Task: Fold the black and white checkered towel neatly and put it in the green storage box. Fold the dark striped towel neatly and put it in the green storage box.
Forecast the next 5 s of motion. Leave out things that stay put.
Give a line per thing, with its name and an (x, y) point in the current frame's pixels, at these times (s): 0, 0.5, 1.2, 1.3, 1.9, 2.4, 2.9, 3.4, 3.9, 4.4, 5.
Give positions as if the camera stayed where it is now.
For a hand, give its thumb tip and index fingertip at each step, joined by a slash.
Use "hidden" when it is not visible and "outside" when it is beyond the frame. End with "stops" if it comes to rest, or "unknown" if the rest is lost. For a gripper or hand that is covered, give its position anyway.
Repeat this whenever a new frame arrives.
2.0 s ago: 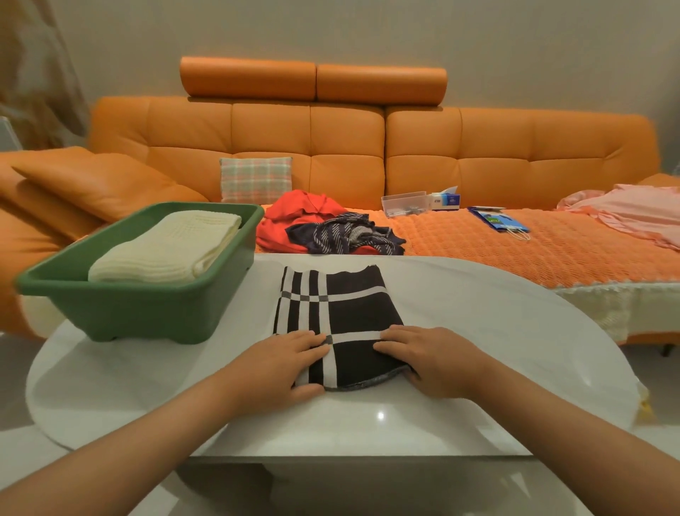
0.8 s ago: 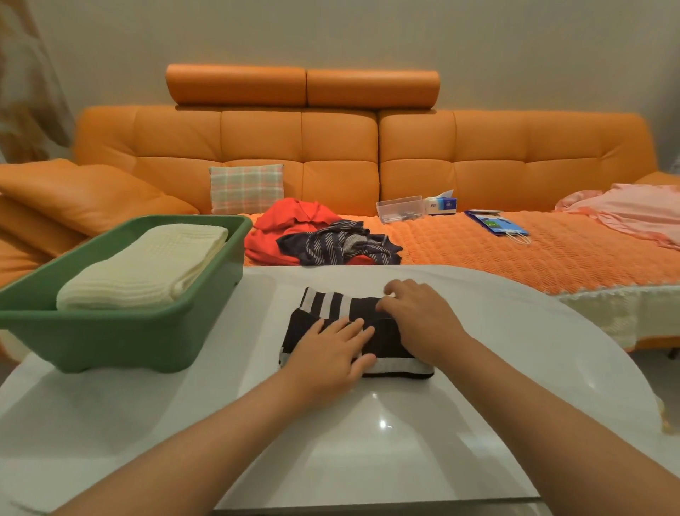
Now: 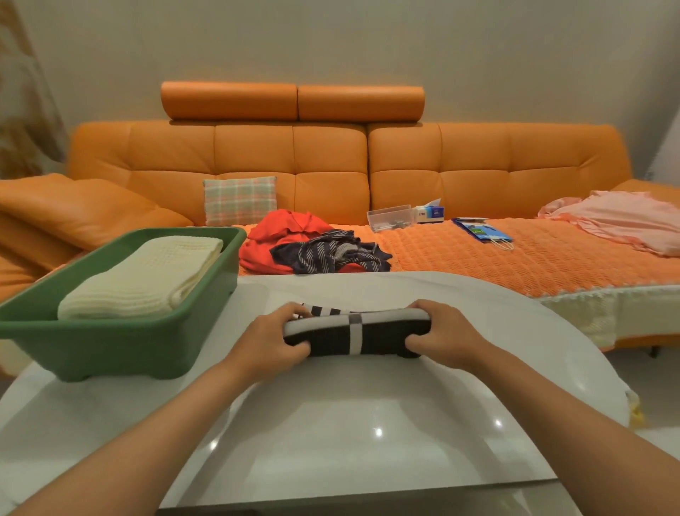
black and white checkered towel: (356, 332) (363, 332) (359, 333) (358, 332) (357, 325) (242, 260) (102, 292) (103, 298) (112, 304) (105, 302) (105, 302)
left hand: (306, 344)/(310, 320) (325, 312)/(336, 291) (329, 317)/(329, 304) (326, 316)/(327, 301) (311, 331)/(327, 308) (185, 258)/(207, 234) (42, 314)/(81, 269) (67, 273)/(90, 274) (97, 292)/(113, 275) (104, 262)/(110, 249) (305, 238)/(307, 236)
right hand: (408, 341)/(403, 325) (405, 312)/(398, 281) (386, 316)/(381, 301) (381, 322)/(373, 305) (400, 339)/(379, 304) (292, 280)/(276, 245) (152, 299)/(145, 269) (130, 304)/(133, 307) (119, 301)/(129, 284) (154, 257)/(160, 248) (335, 257)/(329, 247)

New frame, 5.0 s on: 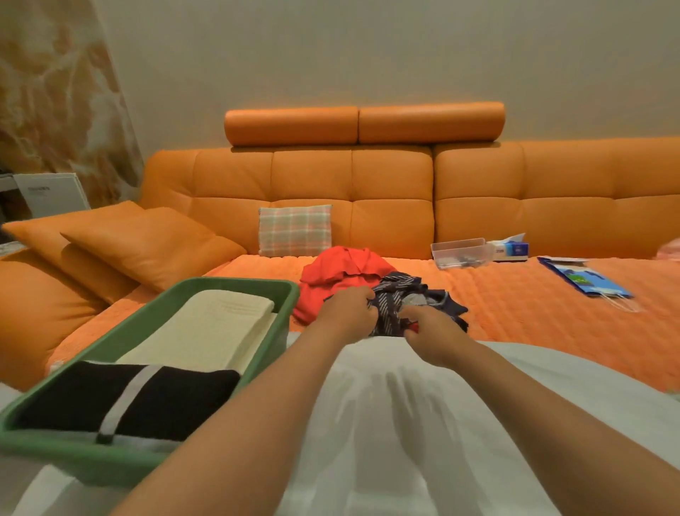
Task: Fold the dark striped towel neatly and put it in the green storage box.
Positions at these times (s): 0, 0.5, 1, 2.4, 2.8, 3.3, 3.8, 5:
dark striped towel: (404, 302) (392, 306) (395, 308) (427, 461) (406, 465) (375, 458) (449, 489) (433, 492)
left hand: (372, 308)/(373, 301) (366, 317)/(365, 296) (365, 316)/(373, 310) (384, 414)/(411, 415) (303, 446)/(330, 433) (315, 382)/(317, 387) (345, 470)/(390, 420) (392, 484)/(401, 430)
right hand: (408, 331)/(398, 314) (400, 324)/(387, 285) (404, 325)/(407, 320) (492, 443)/(498, 441) (456, 442)/(458, 451) outside/(389, 374) (498, 448)/(486, 447) (460, 493)/(429, 448)

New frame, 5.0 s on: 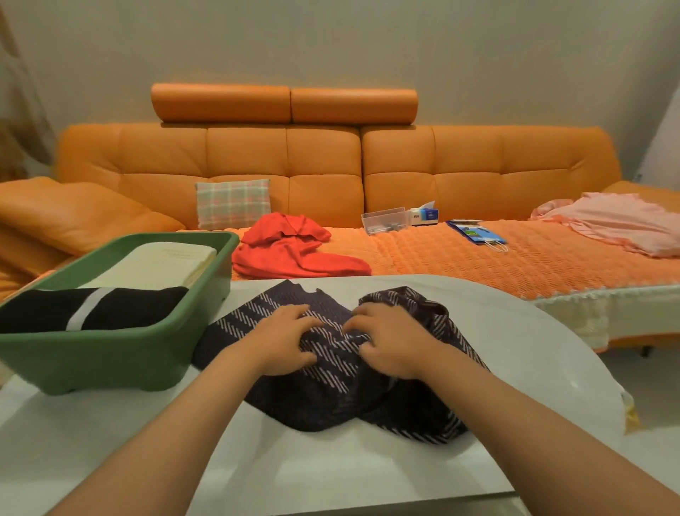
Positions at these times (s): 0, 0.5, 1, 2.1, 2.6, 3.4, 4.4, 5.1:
dark striped towel: (345, 360) (361, 356) (378, 352) (375, 375) (371, 372) (380, 350) (405, 339) (393, 333)
left hand: (315, 355)/(322, 323) (322, 423)/(334, 362) (277, 329)/(300, 328) (244, 302)/(251, 298) (329, 377)/(352, 368) (416, 363)/(423, 331) (395, 337)/(399, 343) (399, 307)/(393, 300)
right hand: (358, 344)/(340, 324) (391, 357)/(382, 332) (368, 338)/(367, 347) (369, 364)/(364, 310) (422, 412)/(402, 403) (478, 347)/(457, 337) (472, 259)/(487, 267) (443, 300)/(443, 303)

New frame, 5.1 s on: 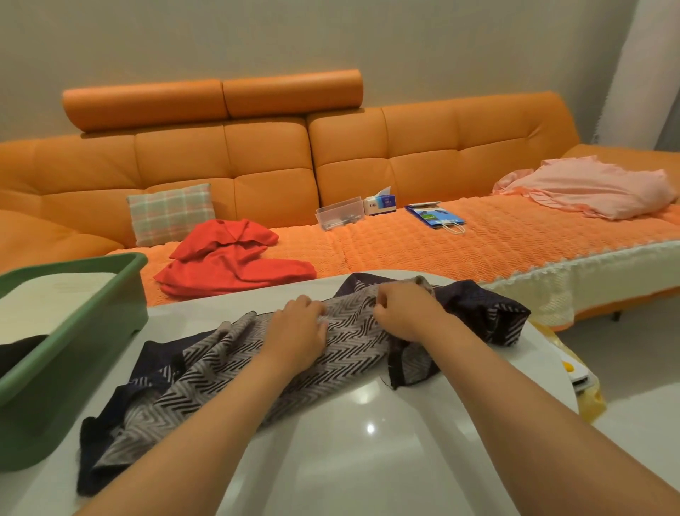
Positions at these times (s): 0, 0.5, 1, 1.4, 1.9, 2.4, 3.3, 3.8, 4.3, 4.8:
dark striped towel: (324, 349) (318, 345) (311, 346) (304, 346) (329, 389) (320, 383) (338, 374) (323, 382) (309, 379) (325, 376)
left hand: (329, 318)/(324, 310) (330, 313)/(339, 315) (327, 348)/(330, 336) (309, 306)/(316, 312) (386, 352)/(386, 381) (329, 347)/(323, 342) (350, 289)/(365, 278) (316, 344)/(308, 317) (245, 336)/(256, 316) (155, 420)/(157, 392)
right hand: (376, 304)/(379, 306) (415, 317)/(399, 309) (358, 337)/(366, 329) (364, 291)/(357, 292) (459, 347)/(463, 360) (402, 326)/(382, 317) (415, 287)/(423, 251) (348, 338)/(352, 305) (303, 335)/(310, 311) (213, 404)/(223, 371)

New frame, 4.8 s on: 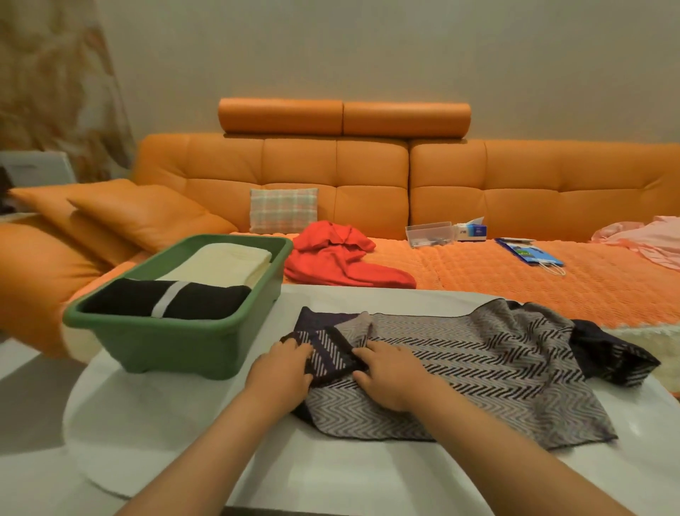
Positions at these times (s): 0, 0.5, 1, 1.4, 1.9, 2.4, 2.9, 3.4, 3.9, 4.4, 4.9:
dark striped towel: (452, 370) (442, 371) (444, 368) (450, 366) (447, 374) (445, 374) (450, 377) (431, 385) stops
left hand: (313, 369)/(311, 349) (325, 377)/(318, 351) (340, 379)/(323, 363) (392, 313)/(388, 321) (407, 367)/(414, 352) (397, 419)/(401, 373) (382, 381)/(381, 373) (351, 384)/(335, 378) (332, 327)/(333, 322) (353, 353)/(339, 323) (402, 396)/(391, 388)
right hand: (353, 370)/(355, 347) (347, 330)/(359, 317) (379, 313)/(379, 328) (425, 295)/(416, 303) (455, 330)/(459, 305) (478, 374)/(489, 383) (505, 387)/(503, 365) (432, 372)/(430, 355) (425, 334)/(443, 344) (442, 327)/(452, 317) (434, 405)/(442, 395)

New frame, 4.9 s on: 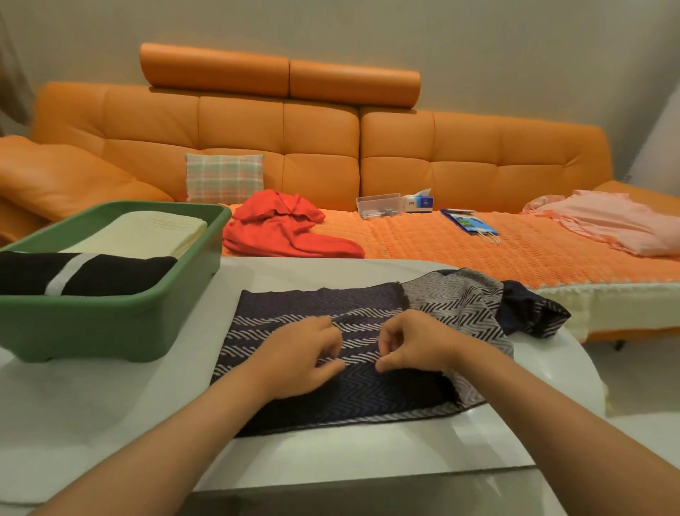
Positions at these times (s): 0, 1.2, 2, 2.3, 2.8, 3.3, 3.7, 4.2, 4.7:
dark striped towel: (372, 349) (382, 346) (392, 343) (433, 344) (433, 343) (360, 334) (354, 333) stops
left hand: (344, 362)/(334, 355) (312, 371)/(312, 339) (277, 295)/(273, 300) (400, 281)/(400, 287) (377, 344)/(368, 313) (270, 339)/(271, 326) (267, 299)/(273, 297) (281, 305)/(280, 284) (289, 346)/(295, 317)
right hand: (376, 368)/(384, 358) (370, 376)/(367, 346) (318, 322)/(310, 310) (408, 284)/(399, 296) (412, 341)/(420, 322) (325, 339)/(328, 316) (308, 286)/(317, 290) (315, 298)/(317, 276) (305, 351)/(318, 315)

